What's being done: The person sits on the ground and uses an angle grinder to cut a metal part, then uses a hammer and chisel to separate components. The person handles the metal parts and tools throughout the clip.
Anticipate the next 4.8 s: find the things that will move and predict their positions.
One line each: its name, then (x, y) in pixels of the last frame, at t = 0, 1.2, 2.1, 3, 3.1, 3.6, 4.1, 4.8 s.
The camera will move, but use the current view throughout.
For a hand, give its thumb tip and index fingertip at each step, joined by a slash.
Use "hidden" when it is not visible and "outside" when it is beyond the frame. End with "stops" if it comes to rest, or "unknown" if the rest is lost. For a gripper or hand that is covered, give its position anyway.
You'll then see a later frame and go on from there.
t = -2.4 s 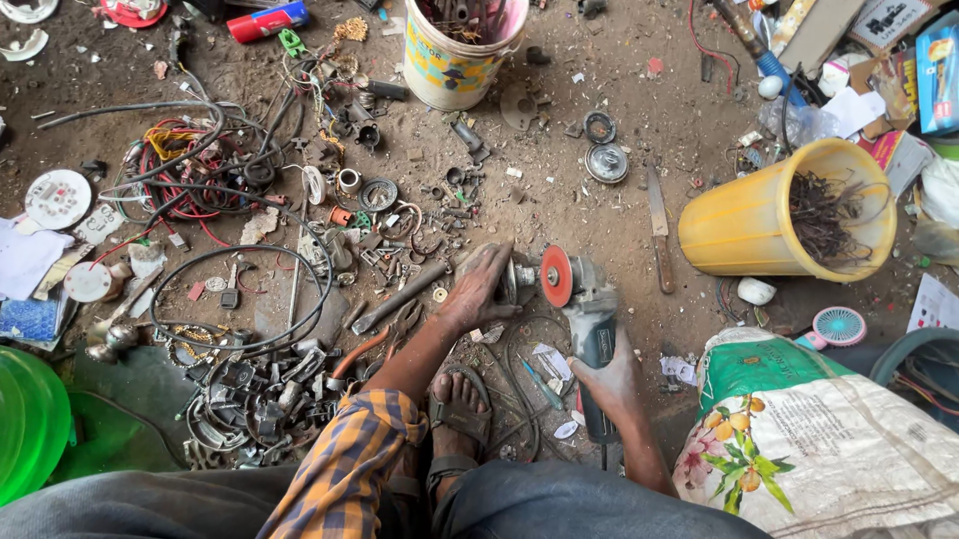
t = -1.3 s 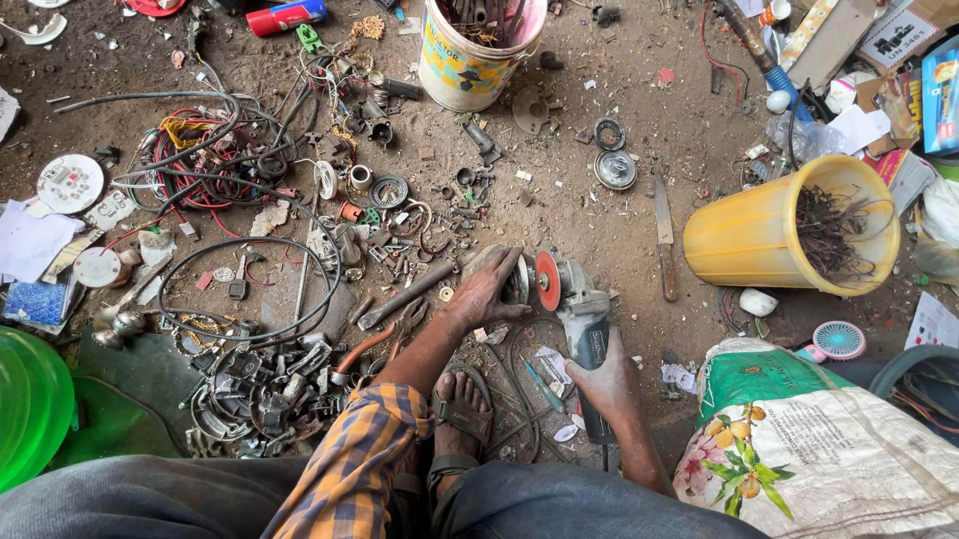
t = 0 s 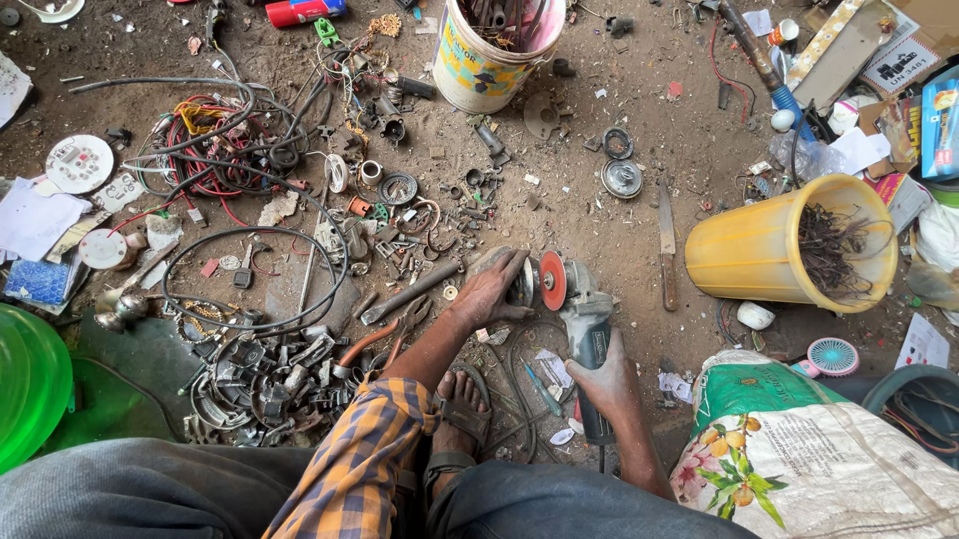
right hand: (568, 364)/(598, 340) (574, 363)/(604, 338) (568, 365)/(600, 332) (566, 361)/(600, 327) (568, 360)/(600, 328) (566, 358)/(601, 328) (581, 355)/(612, 325) (570, 359)/(604, 325)

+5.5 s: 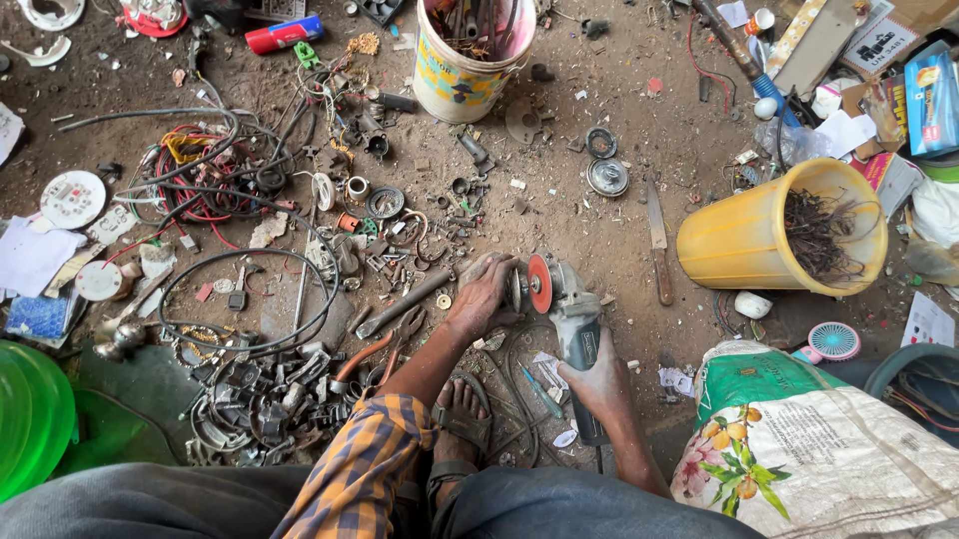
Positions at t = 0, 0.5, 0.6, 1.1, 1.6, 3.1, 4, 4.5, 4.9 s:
angle grinder with red disc: (577, 329) (576, 328) (576, 328) (576, 328) (578, 325) (573, 326) (601, 328) (624, 347) (637, 348)
left hand: (520, 321)/(516, 263) (516, 317)/(515, 262) (517, 316)/(515, 261) (518, 315)/(516, 262) (517, 318)/(514, 263) (514, 314)/(512, 260) (511, 326)/(493, 263) (528, 339)/(493, 269) (602, 454)/(630, 432)
right hand: (561, 366)/(593, 336) (560, 365)/(594, 329) (560, 366)/(594, 329) (560, 364)/(595, 330) (560, 362)/(590, 330) (559, 366)/(599, 325) (577, 362)/(600, 338) (605, 376)/(622, 349) (625, 360)/(620, 356)

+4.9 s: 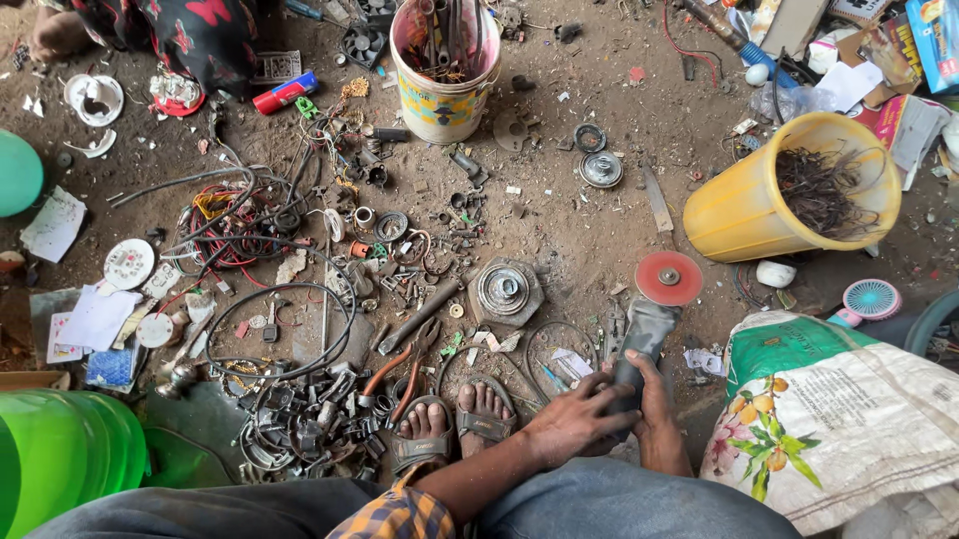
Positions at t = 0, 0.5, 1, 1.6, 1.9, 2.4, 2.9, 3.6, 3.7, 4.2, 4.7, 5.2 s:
angle grinder with red disc: (643, 338) (674, 339) (684, 361) (686, 342) (671, 339) (645, 363) stops
round silver metal part: (503, 286) (503, 286) (503, 286) (503, 286) (503, 286) (503, 286) (503, 286) (503, 286) (503, 286) (519, 288) (543, 267) (539, 259)
orange-handled pliers: (406, 361) (406, 361) (406, 361) (406, 361) (406, 361) (406, 355) (533, 320) (560, 309) (551, 310) (546, 304) (568, 331) (558, 328)
left hand: (611, 445)/(638, 421) (577, 446)/(602, 425) (540, 417)/(549, 394) (436, 340)/(435, 332) (325, 341)/(320, 337) (398, 350)/(399, 358) (513, 292)/(537, 302) (502, 339)/(511, 342) (488, 340)/(495, 341) (475, 341)/(479, 341) (416, 324)/(424, 323) (412, 320)/(419, 320)
right hand: (633, 351)/(631, 348) (657, 350)/(656, 345) (664, 362)/(673, 353) (663, 339)/(676, 341) (645, 338)/(676, 333) (598, 368)/(608, 345) (588, 328)/(599, 320) (594, 330)/(598, 322) (588, 327)/(593, 317) (555, 320)/(579, 311) (572, 346)/(576, 356) (554, 349)/(576, 340)

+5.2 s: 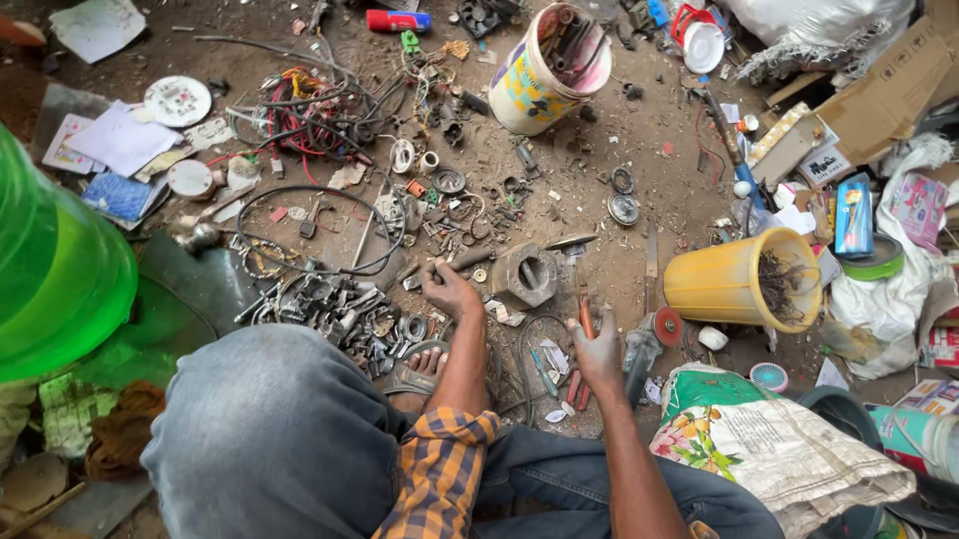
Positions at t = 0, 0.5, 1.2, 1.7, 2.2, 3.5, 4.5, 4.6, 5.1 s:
round silver metal part: (571, 244) (574, 237) (540, 274) (544, 270) (537, 261) (541, 272) (551, 270) (549, 270) (543, 268)
orange-handled pliers: (583, 305) (589, 298) (563, 301) (578, 290) (561, 280) (551, 315) (555, 314) (549, 311) (529, 303)
left hand: (438, 260)/(444, 263) (437, 258)/(442, 264) (439, 262)/(442, 262) (436, 265)/(444, 269) (443, 270)/(449, 273) (453, 262)/(458, 267) (533, 293)/(523, 300) (549, 312)/(533, 323) (534, 326)/(512, 342)
right hand: (572, 322)/(588, 321) (593, 315)/(603, 316) (576, 320)/(580, 316) (581, 300)/(601, 310) (570, 293)/(575, 293) (547, 348)/(546, 354) (540, 342)/(551, 344) (532, 340)/(543, 336) (565, 295)/(569, 287)

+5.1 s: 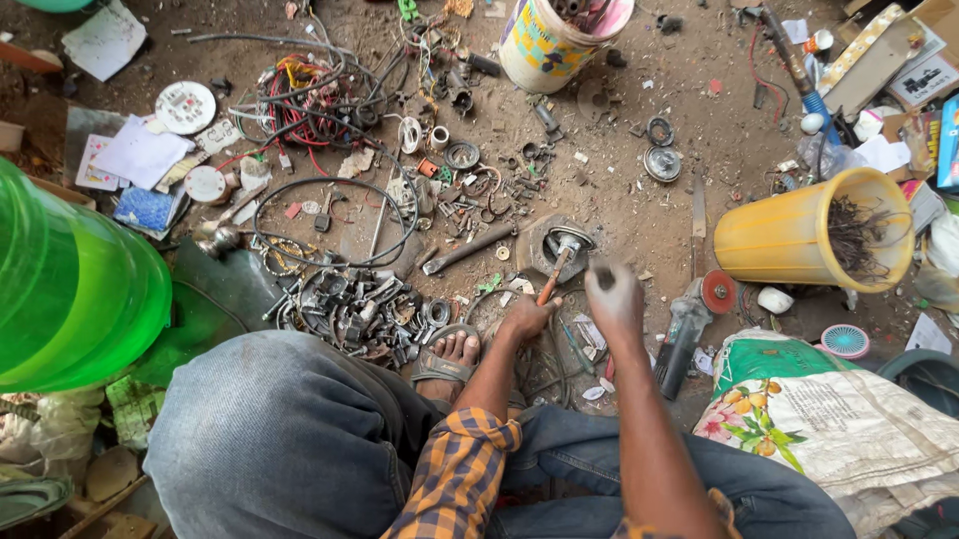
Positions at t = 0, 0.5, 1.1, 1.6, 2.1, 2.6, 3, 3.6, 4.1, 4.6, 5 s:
round silver metal part: (568, 240) (562, 239) (574, 239) (570, 243) (571, 243) (572, 241) (569, 239) (591, 235) (581, 239) (582, 236) (581, 228)
orange-handled pliers: (553, 279) (552, 267) (555, 277) (553, 280) (553, 280) (554, 278) (552, 276) (560, 266) (554, 266) (560, 264) (556, 255)
thick dark metal rod: (469, 249) (469, 249) (600, 198) (627, 252) (620, 251) (625, 248) (635, 248) (738, 236) (712, 192) (643, 222) (652, 212)
left hand: (561, 301)/(540, 318) (552, 302)/(539, 305) (556, 302)/(543, 302) (551, 304)/(537, 299) (549, 306)/(537, 301) (547, 303)/(536, 298) (545, 300)/(533, 293) (551, 282)/(543, 275) (562, 271)/(529, 284) (559, 277)/(533, 278) (561, 267)/(532, 276)
right hand: (588, 269)/(592, 260) (485, 233)/(477, 222) (610, 218)/(622, 202) (639, 261)/(647, 243) (626, 262)/(629, 245) (621, 257)/(629, 231) (627, 246)/(649, 227) (715, 216)/(730, 217) (688, 171)/(694, 183) (646, 188)/(644, 204) (648, 193)/(641, 212)

